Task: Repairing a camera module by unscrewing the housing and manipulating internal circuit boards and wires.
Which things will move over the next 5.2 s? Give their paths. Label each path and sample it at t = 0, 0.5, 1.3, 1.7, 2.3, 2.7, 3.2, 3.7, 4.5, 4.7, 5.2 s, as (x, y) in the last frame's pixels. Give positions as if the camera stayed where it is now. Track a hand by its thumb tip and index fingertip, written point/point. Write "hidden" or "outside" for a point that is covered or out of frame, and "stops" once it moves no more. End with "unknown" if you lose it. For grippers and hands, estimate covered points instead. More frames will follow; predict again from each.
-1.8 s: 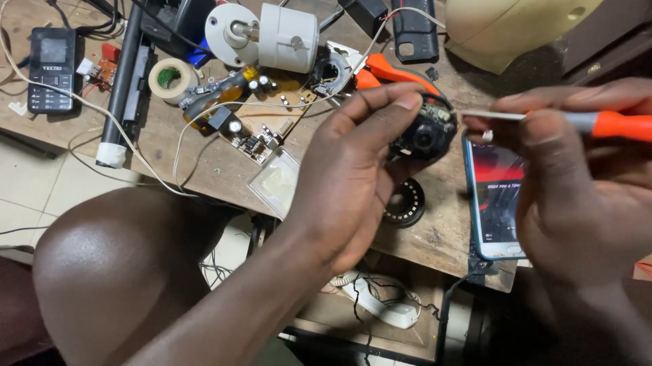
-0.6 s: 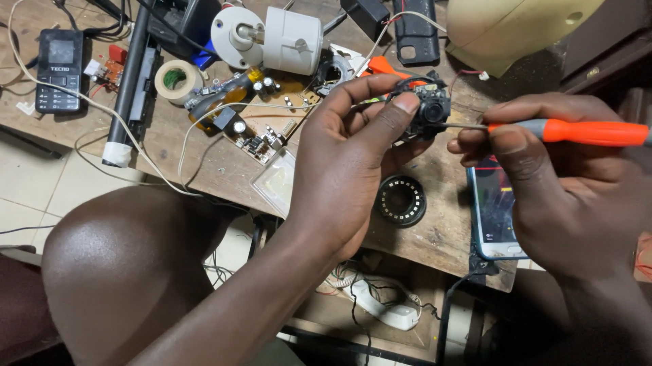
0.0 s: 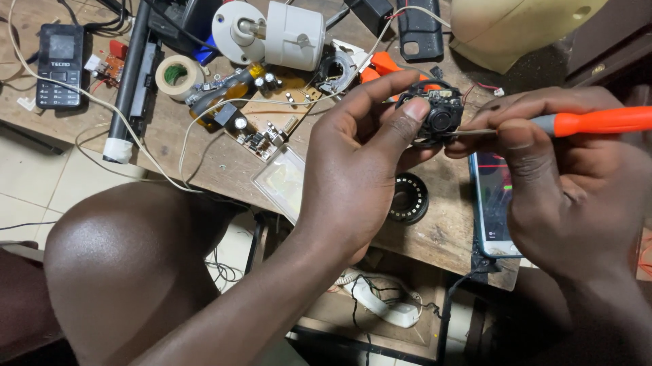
orange and grey screwdriver: (558, 124) (547, 140) (543, 140) (546, 134) (556, 124) (581, 118) (536, 123) (546, 137) (436, 122) (468, 120) (570, 108)
camera circuit board with lens: (438, 115) (433, 121) (429, 126) (427, 113) (450, 117) (466, 122) (446, 139) (439, 131) (336, 45) (351, 53) (413, 89)
black plastic mounting ring: (430, 112) (427, 117) (423, 122) (419, 109) (440, 113) (406, 92) (353, 141) (346, 141) (330, 142) (330, 142) hidden
black LED ring with wire: (404, 198) (404, 198) (404, 198) (404, 198) (404, 198) (404, 198) (404, 198) (404, 198) (404, 198) (407, 204) (439, 190)
left hand: (419, 106)/(421, 76) (413, 108)/(420, 86) (410, 111)/(416, 94) (409, 104)/(406, 70) (432, 119)/(439, 85) (394, 85)/(398, 50) (338, 125)/(364, 129) (435, 132)/(442, 99) (337, 63)/(335, 12) (363, 84)/(354, 17) (420, 118)/(424, 52)
right hand: (513, 116)/(497, 123) (489, 130)/(484, 137) (474, 136)/(479, 135) (497, 125)/(485, 120) (442, 143)/(513, 150) (464, 144)/(547, 133) (443, 156)/(504, 154) (431, 150)/(506, 149) (398, 146)/(411, 142) (408, 153)/(448, 149) (467, 136)/(537, 133)

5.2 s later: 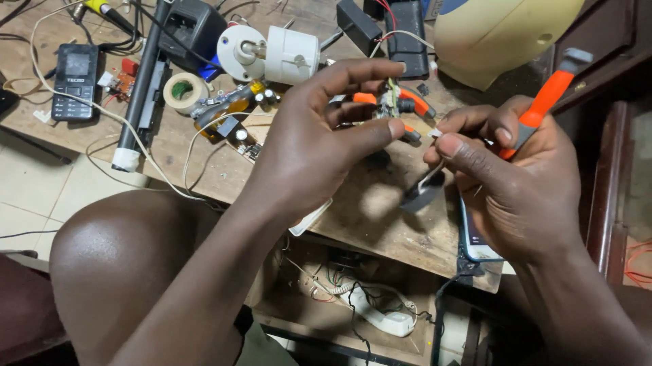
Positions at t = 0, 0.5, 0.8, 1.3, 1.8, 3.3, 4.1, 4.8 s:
orange and grey screwdriver: (532, 119) (538, 127) (532, 134) (536, 139) (541, 139) (540, 138) (542, 141) (529, 134)
camera circuit board with lens: (394, 102) (408, 134) (401, 139) (399, 128) (404, 129) (407, 130) stops
black LED ring with wire: (423, 193) (442, 174) (434, 168) (421, 174) (417, 175) (417, 174) (421, 176) (418, 184)
left hand: (400, 127)/(403, 71) (422, 153)/(432, 99) (408, 158)/(432, 101) (393, 153)/(427, 87) (404, 156)/(434, 91) (416, 150)/(440, 95) (418, 153)/(444, 94) (408, 154)/(431, 60)
right hand: (445, 144)/(505, 141) (445, 144)/(511, 150) (436, 145)/(505, 163) (431, 145)/(504, 166) (433, 140)/(505, 165) (439, 142)/(512, 168) (439, 146)/(518, 170) (442, 148)/(506, 165)

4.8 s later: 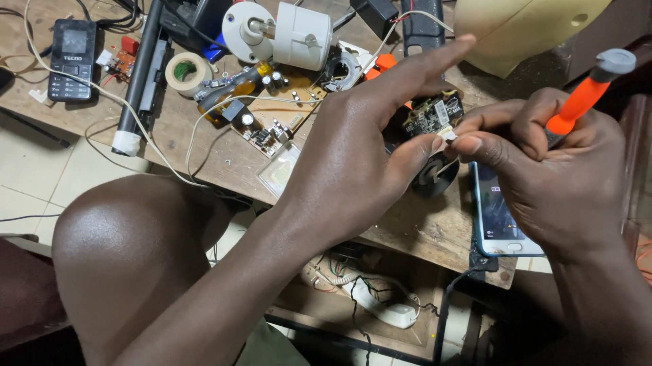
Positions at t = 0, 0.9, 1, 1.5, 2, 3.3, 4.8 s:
orange and grey screwdriver: (562, 122) (566, 121) (568, 120) (562, 117) (544, 164) (501, 95) (548, 108)
camera circuit board with lens: (435, 115) (440, 114) (438, 113) (436, 111) (444, 119) (415, 95) (423, 103)
left hand: (428, 141)/(464, 36) (448, 134)/(467, 65) (452, 134)/(466, 71) (440, 130)/(461, 76) (446, 149)/(463, 67) (402, 88)/(418, 54) (422, 97)/(384, 74)
right hand: (463, 136)/(534, 155) (463, 141)/(537, 159) (464, 140)/(541, 158) (463, 142)/(535, 150) (460, 128)/(514, 192) (456, 103)/(457, 93) (447, 139)/(517, 130)

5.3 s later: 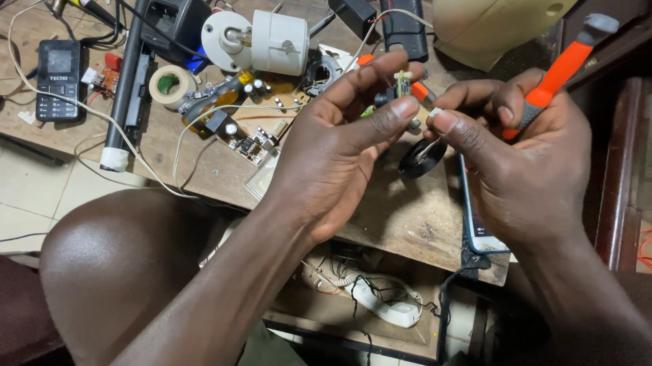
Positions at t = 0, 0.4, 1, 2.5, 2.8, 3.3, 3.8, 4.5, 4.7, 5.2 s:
orange and grey screwdriver: (538, 98) (553, 94) (563, 98) (574, 113) (579, 113) (581, 111) (588, 104) (575, 121) (576, 123) (568, 129)
camera circuit board with lens: (400, 91) (418, 98) (426, 102) (428, 106) (433, 106) (432, 105) (422, 105) (424, 130) (422, 134) (420, 137)
black LED ring with wire: (423, 157) (424, 160) (425, 162) (424, 166) (421, 164) (423, 170) (427, 161) (423, 162) (425, 164) (418, 167)
left hand: (410, 110)/(406, 57) (436, 131)/(419, 52) (448, 140)/(436, 56) (447, 135)/(448, 62) (452, 138)/(450, 62) (453, 139)/(447, 60) (433, 129)/(412, 79) (417, 92)/(432, 127) (418, 95)/(429, 128) (423, 95)/(421, 137)
right hand: (438, 123)/(510, 118) (453, 117)/(521, 115) (462, 118)/(527, 121) (452, 107)/(531, 128) (453, 111)/(534, 130) (460, 114)/(541, 131) (471, 109)/(549, 127) (448, 122)/(529, 151) (446, 126)/(532, 155) (443, 131)/(530, 163)

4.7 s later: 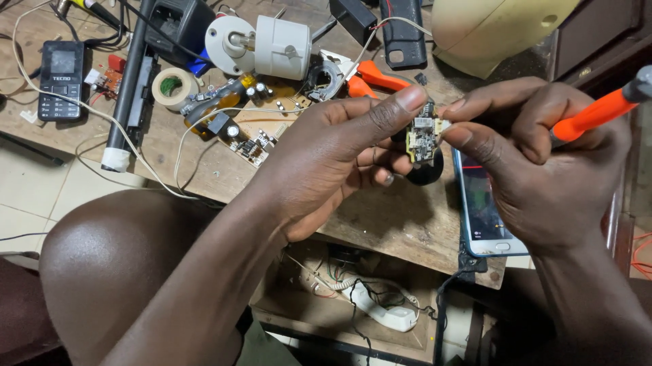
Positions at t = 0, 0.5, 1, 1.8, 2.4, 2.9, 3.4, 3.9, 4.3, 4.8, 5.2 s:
orange and grey screwdriver: (570, 129) (563, 135) (552, 152) (535, 122) (538, 140) (533, 147) (549, 135) (551, 138) (527, 144) (521, 143) (534, 127)
camera circuit board with lens: (423, 137) (420, 141) (413, 142) (408, 127) (410, 128) (408, 129) (417, 125) (417, 126) (409, 125) (410, 129) (415, 116)
black LED ring with wire: (425, 167) (418, 170) (417, 170) (411, 172) (412, 174) (412, 177) (415, 175) (416, 174) (411, 176) (412, 181) (413, 171)
left hand: (420, 100)/(430, 132) (424, 100)/(421, 141) (418, 98)/(426, 140) (423, 148)/(423, 108) (418, 151)/(419, 112) (419, 146)/(423, 107) (421, 148)/(434, 104) (425, 154)/(433, 105) (418, 152)/(426, 110) (423, 151)/(428, 110) (420, 140)/(421, 97)
right hand: (445, 131)/(528, 160) (442, 135)/(527, 167) (440, 134)/(520, 187) (437, 150)/(510, 157) (434, 142)/(511, 179) (434, 139)/(507, 182) (442, 136)/(522, 174) (443, 139)/(525, 175) (429, 149)/(501, 180) (428, 148)/(497, 182) (442, 138)/(511, 164)

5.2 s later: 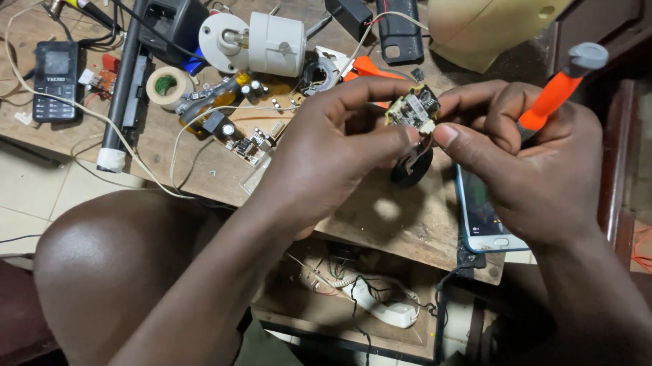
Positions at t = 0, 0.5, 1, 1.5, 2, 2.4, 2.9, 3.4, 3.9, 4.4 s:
orange and grey screwdriver: (534, 119) (539, 134) (546, 155) (512, 136) (505, 129) (525, 121) (540, 129) (576, 105) (574, 104) (540, 129)
camera circuit board with lens: (413, 110) (409, 106) (416, 117) (405, 102) (395, 97) (403, 111) (438, 107) (468, 89) (465, 91) (439, 114)
black plastic mounting ring: hidden hidden hidden hidden hidden hidden hidden hidden (355, 106) (376, 98)
black LED ring with wire: (412, 166) (403, 167) (420, 172) (409, 161) (394, 156) (401, 161) (405, 166) (423, 159) (421, 160) (429, 157)
left hand: (418, 134)/(419, 91) (408, 129)/(408, 88) (409, 139)/(416, 100) (398, 119)/(402, 79) (384, 108)/(395, 67) (379, 108)/(394, 93) (390, 100)/(397, 88) (301, 138)/(322, 102) (350, 92)/(371, 66) (377, 77)/(389, 69)
right hand: (441, 132)/(510, 157) (435, 126)/(505, 168) (436, 133)/(516, 186) (420, 144)/(487, 166) (413, 143)/(479, 153) (422, 132)/(488, 136) (430, 135)/(502, 145) (473, 114)/(540, 117) (471, 119)/(536, 121) (435, 143)/(503, 147)

